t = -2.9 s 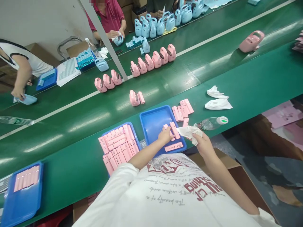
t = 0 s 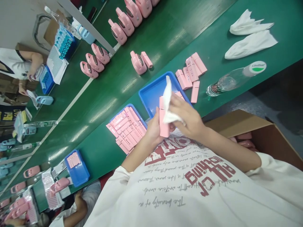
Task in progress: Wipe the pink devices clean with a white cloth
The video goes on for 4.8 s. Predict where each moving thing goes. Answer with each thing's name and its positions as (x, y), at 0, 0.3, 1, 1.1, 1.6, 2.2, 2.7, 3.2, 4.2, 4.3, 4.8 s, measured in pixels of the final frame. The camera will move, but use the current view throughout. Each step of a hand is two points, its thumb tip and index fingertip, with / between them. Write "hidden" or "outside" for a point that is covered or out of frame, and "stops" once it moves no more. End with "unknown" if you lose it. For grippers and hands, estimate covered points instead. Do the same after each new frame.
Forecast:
white wiping cloth: (169, 102) (175, 102) (179, 126) (178, 125) (199, 114) (194, 95) (189, 97) (169, 103) (196, 104) (194, 104) (184, 101)
pink stick-shaped device: (164, 117) (165, 116) (167, 113) (166, 112) (194, 97) (189, 81) stops
pink stick-shaped device: (182, 119) (182, 119) (182, 119) (182, 119) (186, 118) (172, 116) (173, 113) (166, 122) hidden hidden hidden
right hand: (174, 124)/(164, 113) (180, 115)/(170, 107) (169, 128)/(173, 123) (168, 128)/(174, 123) (193, 107)/(197, 109) (191, 91)/(196, 86) (190, 98)/(186, 88) (177, 123)/(170, 115) (202, 104)/(200, 100) (201, 103)/(198, 99) (190, 100)/(187, 97)

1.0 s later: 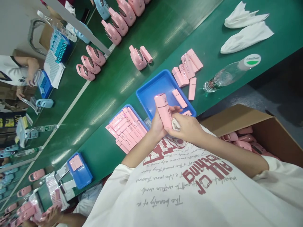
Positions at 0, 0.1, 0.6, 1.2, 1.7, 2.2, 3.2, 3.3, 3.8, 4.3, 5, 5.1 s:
white wiping cloth: (176, 124) (175, 124) (196, 111) (191, 93) (184, 95) (164, 102) (193, 101) (191, 101) (180, 99) (187, 101) (176, 95) (154, 109)
pink stick-shaped device: (164, 112) (163, 111) (191, 94) (185, 79) stops
pink stick-shaped device: (187, 114) (187, 114) (184, 116) (170, 115) (169, 112) (162, 122) hidden hidden hidden (127, 105) (161, 114) (160, 117)
left hand: (162, 104)/(169, 111) (163, 104)/(171, 112) (182, 124)/(181, 114) (170, 116)/(170, 115) (176, 119)/(169, 112) (171, 118)/(168, 106) (134, 103)/(134, 104) (134, 103)/(134, 104) (135, 103)/(131, 100) (131, 106)/(131, 105) (140, 111)/(160, 116) (136, 110)/(158, 116)
right hand: (166, 127)/(170, 121) (166, 127)/(171, 122) (190, 104)/(194, 106) (188, 89)/(192, 83) (185, 95)/(181, 86) (173, 122)/(165, 114) (199, 101)/(196, 97) (197, 100)/(194, 96) (186, 98)/(184, 94) (189, 100)/(190, 95) (174, 110)/(171, 99) (162, 126)/(153, 122)

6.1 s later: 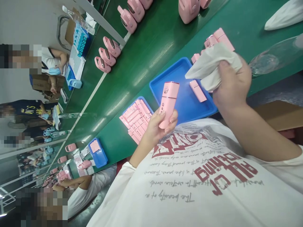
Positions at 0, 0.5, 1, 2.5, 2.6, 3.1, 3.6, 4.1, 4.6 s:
white wiping cloth: (212, 65) (195, 82) (187, 76) (220, 57) (214, 61) (209, 77) (207, 80) (191, 66) (179, 55)
pink stick-shaped device: (168, 105) (167, 104) (169, 113) (189, 40) (189, 40) (189, 40) (189, 40) (185, 37) (196, 42)
pink stick-shaped device: (198, 91) hidden hidden (172, 103) (170, 105) (145, 95) hidden hidden hidden
left hand: (166, 110)/(174, 112) (164, 104)/(177, 102) (160, 111)/(176, 116) (174, 111)/(171, 99) (172, 113)/(171, 101) (144, 98)/(143, 95) unknown
right hand: (218, 64)/(208, 62) (200, 88)/(190, 73) (192, 73)/(182, 72) (216, 61)/(217, 48) (211, 66)/(210, 55) (205, 78)/(203, 70) (203, 81)/(201, 75) (174, 52)/(178, 45) (173, 53)/(177, 50)

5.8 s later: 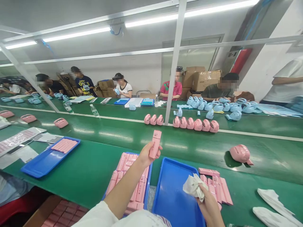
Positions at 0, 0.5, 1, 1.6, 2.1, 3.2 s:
white wiping cloth: (195, 187) (200, 204) (232, 186) (203, 183) (222, 190) (220, 201)
pink stick-shaped device: (155, 144) (176, 166) (198, 187) (189, 204) (202, 192) (203, 195)
left hand: (155, 139)/(158, 147) (173, 165)/(177, 164) (195, 180)/(206, 185) (183, 164)/(205, 192) (183, 162)/(207, 190) (189, 178)/(206, 189)
right hand: (197, 183)/(196, 181) (205, 199)/(203, 195) (230, 188)/(231, 176) (206, 205)/(196, 190) (229, 185)/(220, 175) (224, 187)/(217, 193)

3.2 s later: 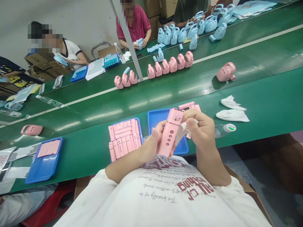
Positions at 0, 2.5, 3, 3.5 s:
white wiping cloth: (185, 129) (135, 190) (138, 218) outside
pink stick-shaped device: (170, 132) (128, 183) (132, 205) outside
left hand: (152, 127)/(174, 125) (120, 192)/(133, 175) (125, 214)/(135, 196) outside
right hand: (187, 117)/(183, 124) (125, 178)/(130, 175) (132, 201)/(135, 198) outside

